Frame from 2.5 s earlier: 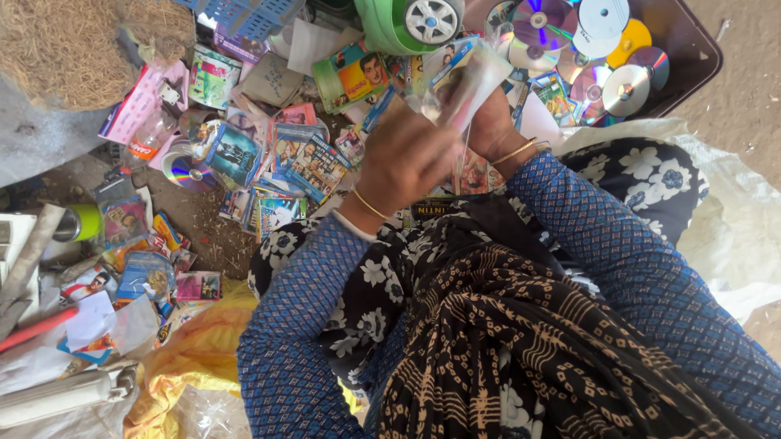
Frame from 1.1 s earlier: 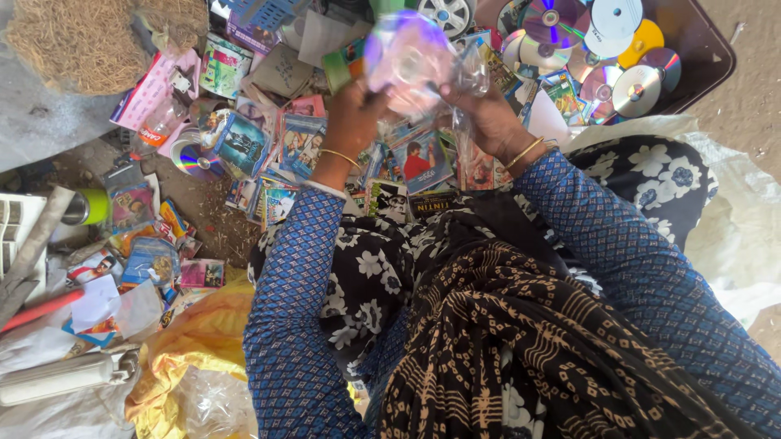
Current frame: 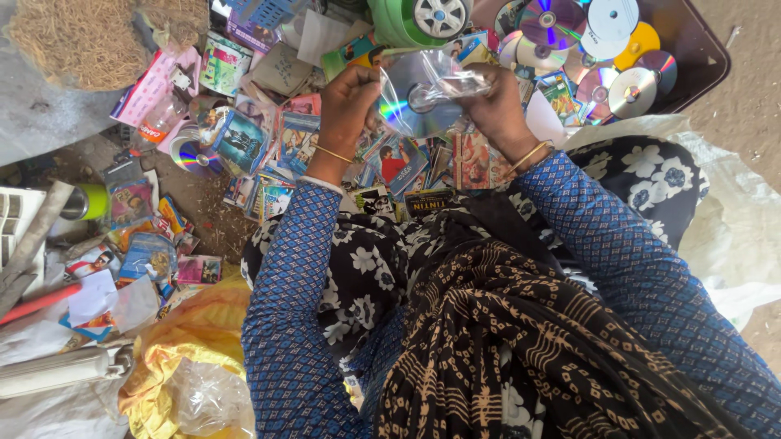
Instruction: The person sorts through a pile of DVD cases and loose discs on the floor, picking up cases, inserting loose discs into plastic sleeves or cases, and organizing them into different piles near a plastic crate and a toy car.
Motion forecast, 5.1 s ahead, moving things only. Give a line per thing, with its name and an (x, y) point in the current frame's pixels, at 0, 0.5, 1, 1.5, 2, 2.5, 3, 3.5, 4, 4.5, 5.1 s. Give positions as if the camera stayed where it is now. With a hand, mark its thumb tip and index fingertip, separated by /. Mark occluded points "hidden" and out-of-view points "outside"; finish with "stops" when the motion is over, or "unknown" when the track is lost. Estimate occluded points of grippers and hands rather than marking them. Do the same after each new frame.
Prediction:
bunch of clear plastic sleeves: (461, 84) (557, 10) (476, 93) (512, 60) (463, 110) (467, 104) (469, 105) (466, 106) (441, 98) (465, 88) (475, 93)
shiny pinkish disc: (420, 95) (377, 122) (401, 153) (401, 153) (401, 153) (401, 153) hidden hidden hidden hidden hidden
photo-collage DVD cover: (299, 148) (299, 148) (299, 148) (299, 148) (299, 148) (281, 122) (357, 110) (378, 158) stops
DVD cover with yellow title: (276, 201) (276, 201) (276, 201) (276, 201) (276, 201) (276, 201) (276, 201) (267, 187) (332, 83) (455, 130) (583, 42)
left hand: (380, 83)/(383, 82) (364, 115)/(358, 113) (473, 79)/(471, 63) (365, 151)/(357, 158) (373, 130)/(349, 145) (389, 121)/(373, 125) (419, 108)/(403, 106) (335, 185)/(311, 178) (337, 78)/(348, 84) (405, 66)/(347, 33) (411, 67)/(390, 11)
right hand: (452, 93)/(454, 82) (528, 31)/outside (481, 86)/(480, 54) (501, 79)/(516, 41) (471, 85)/(478, 92) (462, 101)/(467, 91) (464, 96)/(463, 73) (475, 99)/(454, 68) (428, 103)/(442, 74) (443, 87)/(453, 81) (449, 94)/(443, 81)

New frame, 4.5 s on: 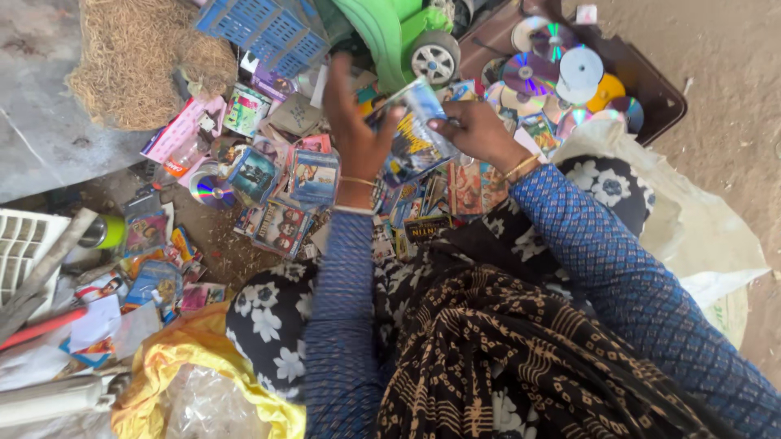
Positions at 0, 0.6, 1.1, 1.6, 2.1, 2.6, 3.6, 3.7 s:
bunch of clear plastic sleeves: (449, 127) (455, 129) (451, 135) (445, 137) (442, 141) (468, 122) (454, 140) (463, 132)
DVD cover with yellow title: (412, 132) (454, 78) (440, 70) (424, 91) (416, 124) (433, 101) (405, 96) (398, 74)
left hand: (395, 106)/(348, 80) (400, 107)/(383, 64) (429, 110)/(427, 97) (430, 120)/(425, 112) (408, 111)/(401, 97) (426, 105)/(415, 82) (362, 88)/(360, 88) (313, 72)/(319, 78)
right hand: (430, 126)/(439, 121) (433, 130)/(428, 119) (437, 145)/(432, 121) (438, 144)/(433, 117) (429, 139)/(436, 133) (448, 112)/(447, 114) (455, 116)/(454, 128) (470, 109)/(465, 122)

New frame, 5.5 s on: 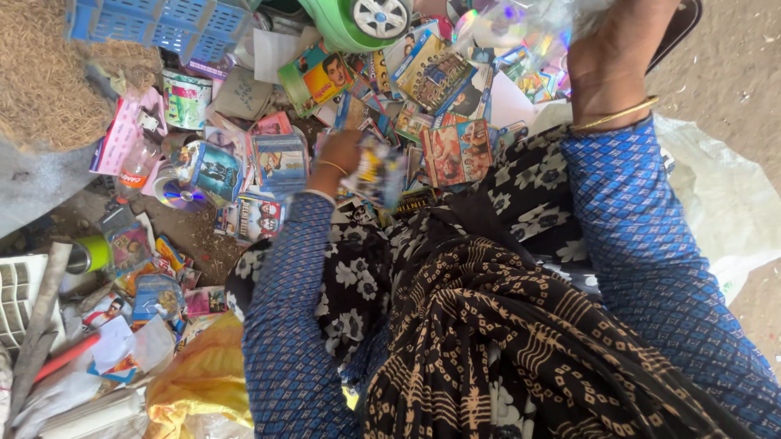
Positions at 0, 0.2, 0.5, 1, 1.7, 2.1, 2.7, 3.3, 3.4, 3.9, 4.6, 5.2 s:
bunch of clear plastic sleeves: hidden (546, 44) (508, 95) (471, 114) (470, 116) (469, 112) (462, 99) (439, 91) (439, 98) (451, 97) (464, 38) (455, 62)
DVD cover with yellow title: (376, 171) (437, 148) (465, 144) stops
silver-white disc: hidden (342, 162) (341, 148) (357, 151) (415, 100) (412, 79) (399, 43) (403, 28) (394, 41) (411, 14) hidden hidden
left hand: (361, 143)/(364, 135) (404, 155)/(394, 142) (361, 151)/(344, 145) (372, 150)/(348, 143) (389, 69)/(395, 70) (368, 54)/(379, 52) (347, 32)/(341, 25) (316, 53)/(318, 45) (333, 61)/(337, 53) (333, 27)/(330, 33) (382, 126)/(374, 110) (426, 79)/(432, 64)

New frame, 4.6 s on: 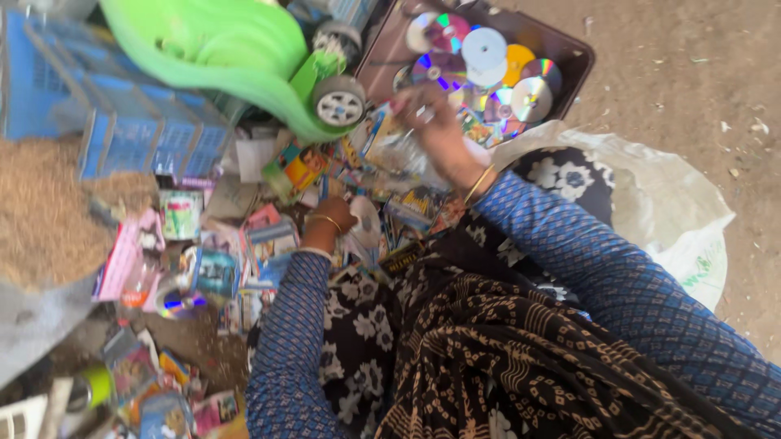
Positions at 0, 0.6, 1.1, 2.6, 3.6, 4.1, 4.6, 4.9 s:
bunch of clear plastic sleeves: (403, 144) (399, 168) (376, 192) (372, 195) (352, 199) (370, 161) (376, 161) (377, 155)
white and blue DVD cover with faces: (277, 317) (277, 317) (277, 317) (277, 317) (271, 280) (261, 168) (299, 145) (308, 148)
left hand: (360, 214)/(351, 202) (385, 173)/(387, 159) (338, 180)/(347, 167) (318, 288)/(304, 289) (232, 296)/(239, 299) (189, 176)/(168, 161) (262, 146)/(256, 145) (279, 149)/(270, 142)
right hand: (402, 112)/(405, 109) (361, 204)/(358, 171) (387, 200)/(359, 173) (384, 206)/(356, 189) (358, 209)/(334, 189) (338, 156)/(331, 133) (345, 135)/(347, 124) (350, 130)/(356, 103)

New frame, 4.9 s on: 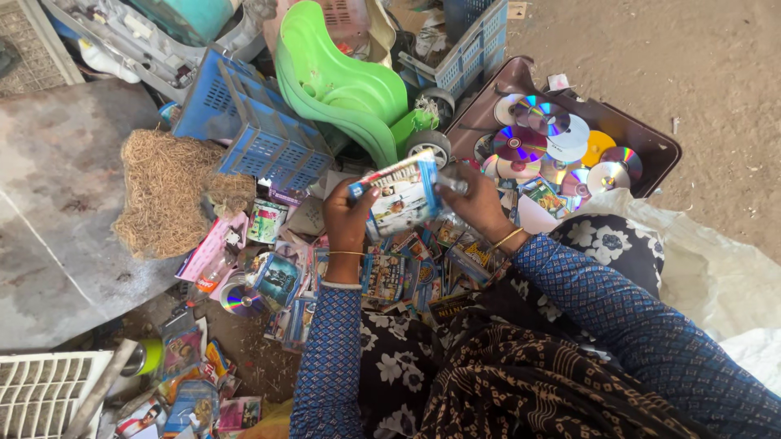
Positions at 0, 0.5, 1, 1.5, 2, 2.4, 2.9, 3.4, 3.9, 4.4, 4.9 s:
bunch of clear plastic sleeves: (454, 213) (442, 220) (443, 226) (462, 231) (454, 228) (449, 232) (441, 212) (445, 236) (447, 238) (458, 229) (452, 225)
white and blue DVD cover with faces: (400, 195) (414, 221) (415, 236) (413, 238) (417, 213) (408, 215) (409, 218) (398, 214) (412, 216) (424, 188) (412, 201)
left hand: (376, 191)/(370, 184) (404, 209)/(407, 187) (404, 207)/(404, 192) (386, 206)/(384, 200) (412, 201)/(384, 175) (373, 183)/(374, 186) (391, 197)/(399, 205) (371, 181)/(378, 184) (380, 185)/(387, 183) (335, 194)/(338, 184) (400, 197)/(397, 190)
right hand: (437, 189)/(446, 169) (432, 218)/(422, 201) (433, 219)/(425, 204) (431, 206)/(430, 198) (431, 208)/(433, 198) (422, 215)/(423, 200) (428, 208)/(432, 180) (425, 210)/(426, 213) (428, 213)/(432, 196) (443, 184)/(447, 181) (445, 184)/(445, 184)

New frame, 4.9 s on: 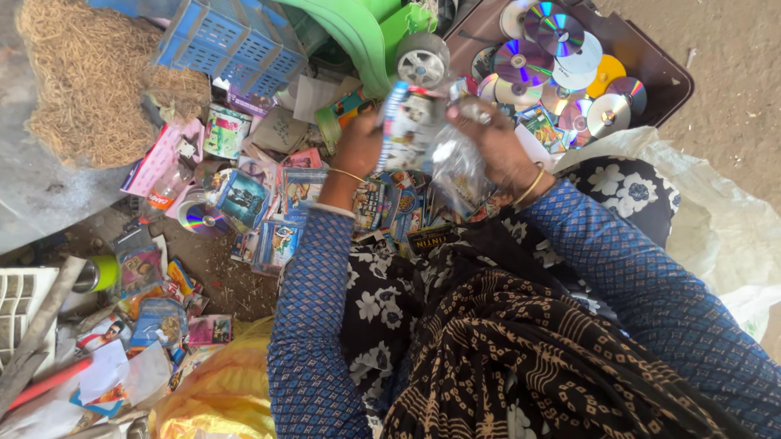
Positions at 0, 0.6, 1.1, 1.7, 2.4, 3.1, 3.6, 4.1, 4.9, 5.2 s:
bunch of clear plastic sleeves: (458, 161) (527, 96) (524, 105) (477, 113) (459, 158) (417, 197) (436, 174) (427, 172) (432, 184) (428, 180)
white and blue DVD cover with faces: (410, 128) (370, 155) (381, 142) stops
purple disc with pale label: hidden (419, 202) (423, 202) (396, 156) (407, 123) (382, 157) (512, 98) stops
blue DVD packet in clear sleeve: (277, 246) (277, 246) (277, 246) (277, 246) (277, 246) (277, 246) (277, 246) (277, 246) (281, 240) (288, 223)
left hand: (399, 123)/(396, 114) (356, 149)/(351, 142) (428, 204)/(407, 186) (386, 148)/(382, 147) (389, 112)/(371, 101) (372, 140)/(359, 133) (333, 149)/(330, 151) (336, 206)/(308, 213) (310, 238)/(284, 255) (319, 226)/(319, 243)
right hand: (455, 112)/(454, 111) (544, 72)/(565, 42) (494, 105)/(519, 80) (461, 121)/(463, 100) (439, 121)/(443, 119) (423, 189)/(428, 168) (454, 180)/(449, 164) (455, 193)/(437, 185) (442, 191)/(429, 180) (433, 196)/(431, 184)

